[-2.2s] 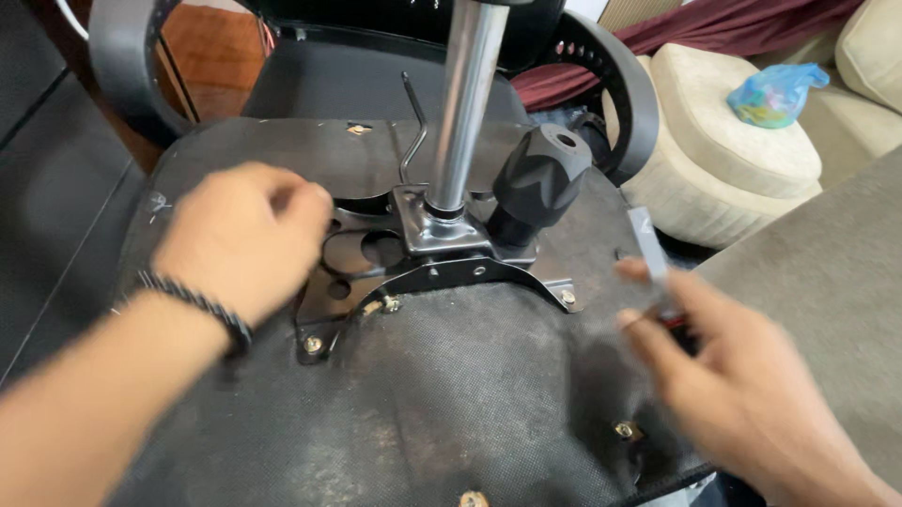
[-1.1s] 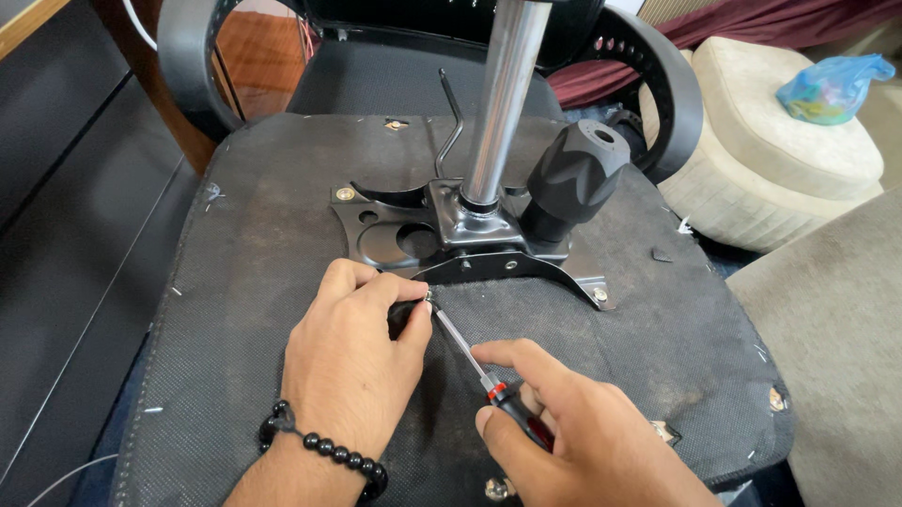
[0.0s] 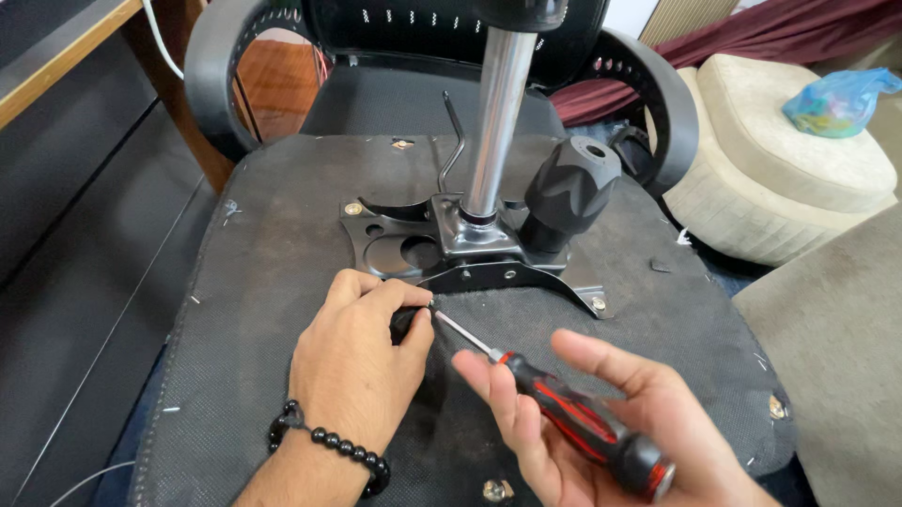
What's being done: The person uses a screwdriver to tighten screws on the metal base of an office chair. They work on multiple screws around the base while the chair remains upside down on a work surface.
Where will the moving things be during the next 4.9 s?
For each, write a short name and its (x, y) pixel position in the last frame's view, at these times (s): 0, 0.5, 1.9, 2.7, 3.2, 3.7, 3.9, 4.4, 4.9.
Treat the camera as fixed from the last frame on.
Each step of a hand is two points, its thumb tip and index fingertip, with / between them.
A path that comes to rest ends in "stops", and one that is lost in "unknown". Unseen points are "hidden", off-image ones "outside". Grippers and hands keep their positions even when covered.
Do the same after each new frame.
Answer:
red and black screwdriver: (533, 380) (527, 379) (518, 394) (520, 377) (535, 370) (537, 374) (532, 364) (526, 384) (533, 378)
right hand: (574, 352)/(501, 369) (534, 372)/(534, 425) (495, 410)/(530, 410) (547, 386)/(536, 444) (555, 343)/(543, 412) (553, 409)/(553, 406) (579, 369)/(540, 402) (528, 400)/(545, 435) (567, 372)/(507, 391)

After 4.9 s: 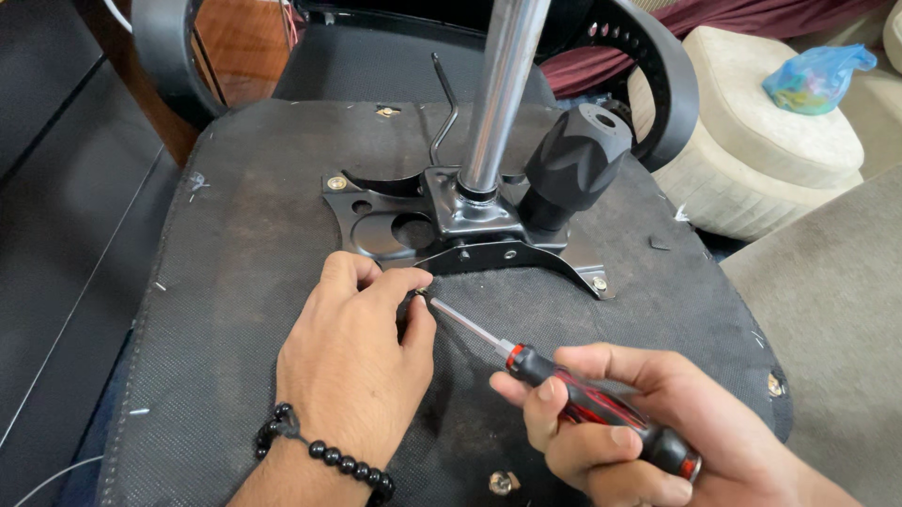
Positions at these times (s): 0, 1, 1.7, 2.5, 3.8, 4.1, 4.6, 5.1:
right hand: (570, 361)/(509, 384) (570, 351)/(523, 394) (549, 377)/(536, 430) (544, 337)/(557, 400) (575, 324)/(552, 354) (556, 340)/(518, 386) (529, 335)/(528, 411) (546, 344)/(548, 413)

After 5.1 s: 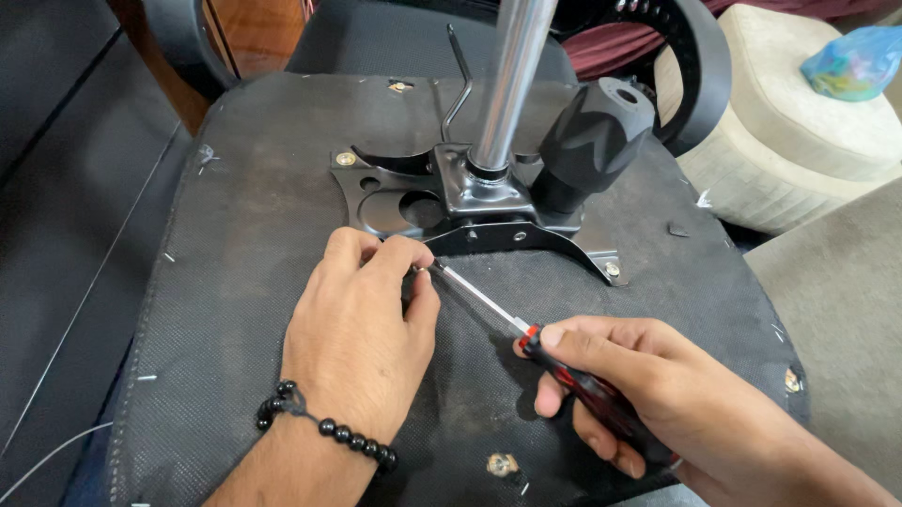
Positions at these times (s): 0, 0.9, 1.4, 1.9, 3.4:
red and black screwdriver: (543, 349) (544, 349) (551, 342) (535, 364) (520, 376)
left hand: (425, 281)/(419, 257) (418, 276)/(425, 259) (418, 272)/(402, 250) (415, 273)/(409, 239) (418, 261)/(419, 232)
right hand: (549, 327)/(549, 397) (563, 327)/(549, 378) (559, 317)/(563, 390) (545, 363)/(541, 393) (525, 374)/(522, 405)

